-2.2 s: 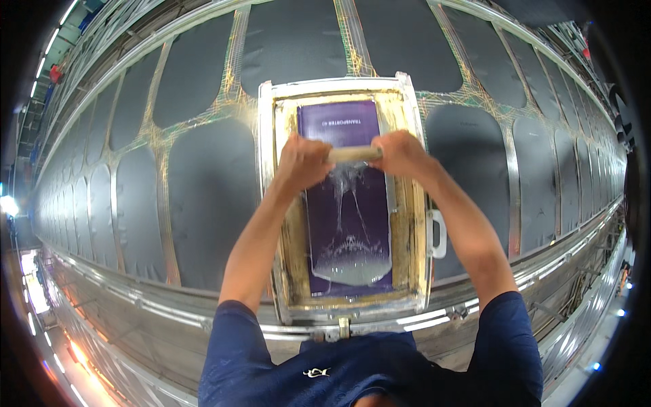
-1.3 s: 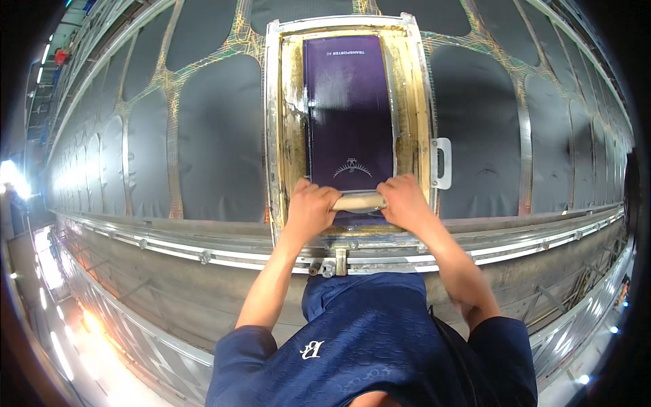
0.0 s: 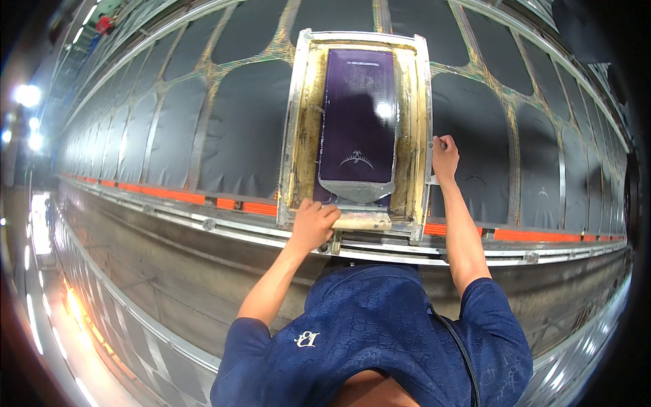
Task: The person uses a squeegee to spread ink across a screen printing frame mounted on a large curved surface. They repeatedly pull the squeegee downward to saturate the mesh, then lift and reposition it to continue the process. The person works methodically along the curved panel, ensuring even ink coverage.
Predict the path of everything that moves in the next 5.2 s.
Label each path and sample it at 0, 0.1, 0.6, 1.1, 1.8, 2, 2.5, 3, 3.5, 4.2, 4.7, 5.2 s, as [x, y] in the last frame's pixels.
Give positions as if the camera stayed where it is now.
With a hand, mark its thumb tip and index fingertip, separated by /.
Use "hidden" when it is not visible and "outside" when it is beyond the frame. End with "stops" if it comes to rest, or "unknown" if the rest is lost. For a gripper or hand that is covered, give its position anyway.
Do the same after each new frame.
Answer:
wooden-handled squeegee: [354, 221] [356, 222] [369, 95] [370, 47] [366, 173] [368, 179] [371, 45] [371, 69] [364, 181] [322, 172] [240, 197] [254, 115]
screen printing frame with purple mesh: [357, 127] [360, 128] [363, 127] [363, 127] [363, 127] [363, 127] [363, 127] [363, 127] [363, 127] [329, 113] [262, 120] [269, 126]
left hand: [327, 227]/[338, 212] [329, 229]/[342, 214] [346, 94]/[351, 89] [357, 54]/[355, 44] [349, 177]/[347, 169] [348, 181]/[347, 175] [357, 52]/[355, 42] [356, 77]/[354, 66] [347, 185]/[346, 175] [296, 177]/[303, 168] [222, 202]/[227, 190] [235, 117]/[241, 110]
right hand: [436, 137]/[438, 141] [437, 138]/[440, 143] [421, 103]/[427, 97] [384, 55]/[389, 49] [382, 179]/[387, 170] [383, 187]/[388, 178] [385, 55]/[387, 48] [385, 78]/[388, 72] [383, 184]/[386, 169] [404, 118]/[409, 125] [319, 117]/[326, 123] [311, 110]/[321, 110]

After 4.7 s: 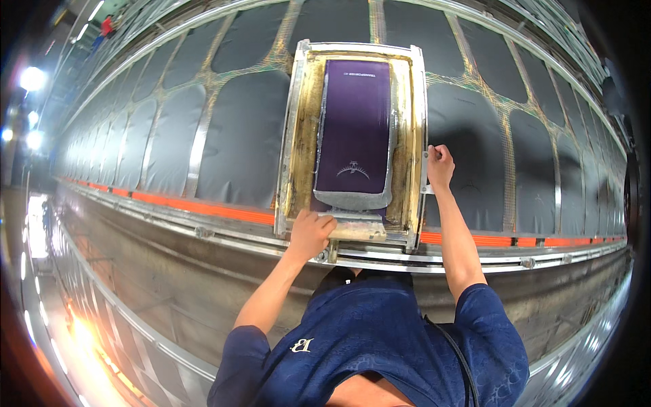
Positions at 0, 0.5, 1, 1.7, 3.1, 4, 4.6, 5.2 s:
wooden-handled squeegee: [351, 230] [359, 134] [363, 62] [359, 189] [366, 126] [353, 199] [234, 205] [253, 119]
screen printing frame with purple mesh: [355, 139] [356, 146] [356, 146] [356, 146] [356, 146] [358, 136] [254, 133] [261, 141]
left hand: [323, 235]/[334, 222] [332, 133]/[341, 126] [349, 69]/[346, 60] [341, 193]/[338, 186] [347, 131]/[345, 124] [327, 201]/[331, 195] [215, 208]/[220, 200] [235, 123]/[239, 114]
right hand: [430, 147]/[433, 153] [423, 139]/[430, 140] [381, 69]/[385, 64] [378, 195]/[382, 187] [380, 135]/[386, 128] [435, 140]/[440, 148] [310, 134]/[316, 142] [276, 103]/[286, 97]

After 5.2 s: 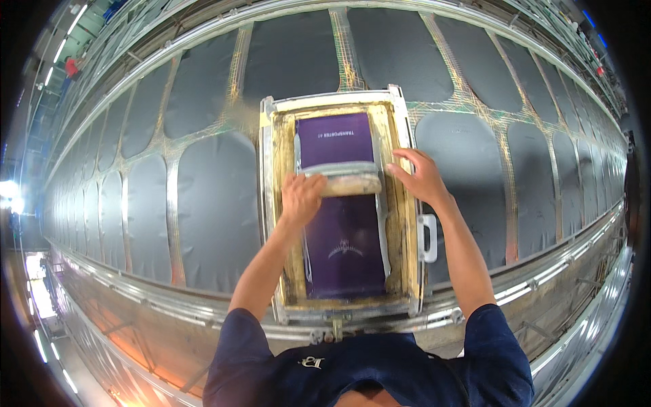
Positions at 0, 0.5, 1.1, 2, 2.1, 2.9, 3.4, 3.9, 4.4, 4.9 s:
wooden-handled squeegee: [345, 184] [338, 105] [356, 275] [339, 99] [341, 107] [357, 279] [307, 281] [230, 305] [217, 211] [217, 125]
screen printing frame with purple mesh: [341, 203] [341, 203] [341, 203] [341, 203] [341, 203] [344, 199] [299, 195] [227, 209] [235, 212] [235, 212]
left hand: [315, 190]/[323, 179] [324, 117]/[318, 107] [335, 279]/[335, 273] [325, 114]/[320, 102] [327, 122]/[322, 109] [328, 285]/[331, 277] [285, 287]/[282, 278] [214, 303]/[214, 300] [200, 211]/[201, 209] [205, 138]/[202, 129]
right hand: [392, 168]/[396, 156] [354, 114]/[360, 102] [375, 276]/[375, 266] [358, 112]/[364, 100] [358, 119]/[364, 106] [429, 201]/[437, 195] [386, 200]/[392, 203] [289, 210]/[296, 213] [260, 194]/[272, 189] [228, 131]/[236, 117]

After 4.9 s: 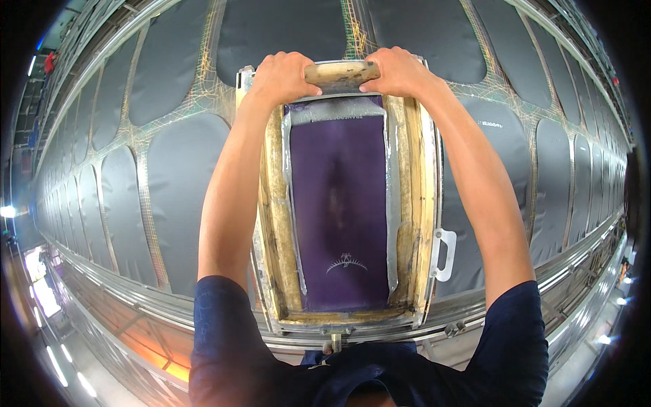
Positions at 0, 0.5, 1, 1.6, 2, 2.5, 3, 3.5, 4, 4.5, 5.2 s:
wooden-handled squeegee: [341, 75] [359, 245] [357, 181] [347, 79] [361, 248] [363, 291] [278, 291] [220, 312] [190, 176] [189, 106] [211, 272]
screen printing frame with purple mesh: [341, 196] [341, 196] [341, 196] [341, 196] [341, 196] [349, 184] [273, 183] [218, 198] [230, 204] stops
left hand: [318, 92]/[309, 78] [332, 250]/[330, 247] [328, 191]/[323, 184] [324, 95]/[317, 76] [332, 255]/[330, 252] [330, 293]/[333, 286] [256, 293]/[254, 287] [203, 309]/[205, 308] [171, 182]/[173, 177] [175, 126]/[173, 113] [195, 272]/[191, 272]
right hand: [365, 89]/[371, 69] [380, 251]/[383, 240] [382, 191]/[385, 178] [372, 92]/[375, 75] [377, 257]/[382, 245] [445, 197]/[448, 198] [367, 207]/[374, 211] [276, 213]/[288, 217] [204, 176]/[220, 161] [202, 116]/[211, 98] [231, 281]/[229, 272]

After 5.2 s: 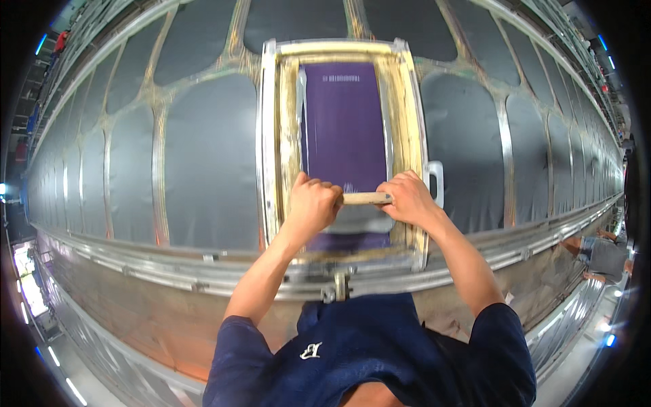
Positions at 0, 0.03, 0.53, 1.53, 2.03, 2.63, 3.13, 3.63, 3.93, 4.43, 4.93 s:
wooden-handled squeegee: [361, 198] [361, 182] [346, 38] [363, 222] [291, 225] [216, 249] [209, 93] [216, 71] [215, 172] [211, 134] [219, 56]
screen printing frame with purple mesh: [345, 153] [345, 153] [345, 153] [345, 139] [286, 131] [225, 152] stops
left hand: [335, 203]/[333, 202] [334, 188]/[331, 186] [329, 49]/[324, 37] [337, 226]/[335, 220] [263, 230]/[266, 224] [198, 249]/[200, 243] [191, 102]/[195, 98] [201, 86]/[200, 74] [199, 182]/[197, 173] [195, 146]/[191, 138] [205, 73]/[204, 62]
right hand: [382, 207]/[382, 197] [380, 191]/[381, 181] [364, 50]/[364, 41] [433, 146]/[437, 147] [376, 139]/[378, 147] [292, 146]/[299, 149] [224, 96]/[234, 79] [228, 81]/[237, 69] [233, 176]/[232, 167] [226, 140]/[230, 129] [232, 67]/[240, 56]

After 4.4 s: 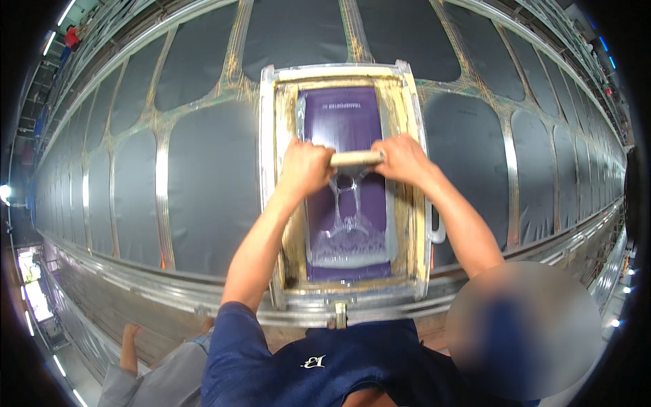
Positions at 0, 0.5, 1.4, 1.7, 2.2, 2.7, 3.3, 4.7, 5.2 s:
wooden-handled squeegee: [355, 159] [345, 70] [361, 260] [358, 264] [220, 281] [215, 254] [212, 88] [217, 82] [217, 201]
screen printing frame with purple mesh: [345, 183] [345, 183] [347, 174] [348, 175] [223, 182] [236, 182] [226, 187] stops
left hand: [332, 171]/[327, 161] [328, 85]/[324, 71] [330, 264]/[333, 258] [326, 272]/[331, 262] [203, 288]/[201, 278] [194, 253]/[196, 246] [198, 106]/[198, 94] [202, 98]/[201, 87] [201, 211]/[199, 204]
right hand: [373, 168]/[377, 156] [363, 85]/[366, 74] [438, 179]/[442, 180] [444, 174]/[446, 180] [297, 182]/[306, 182] [296, 187]/[307, 189] [226, 95]/[233, 81] [231, 91]/[237, 79] [234, 211]/[237, 202]

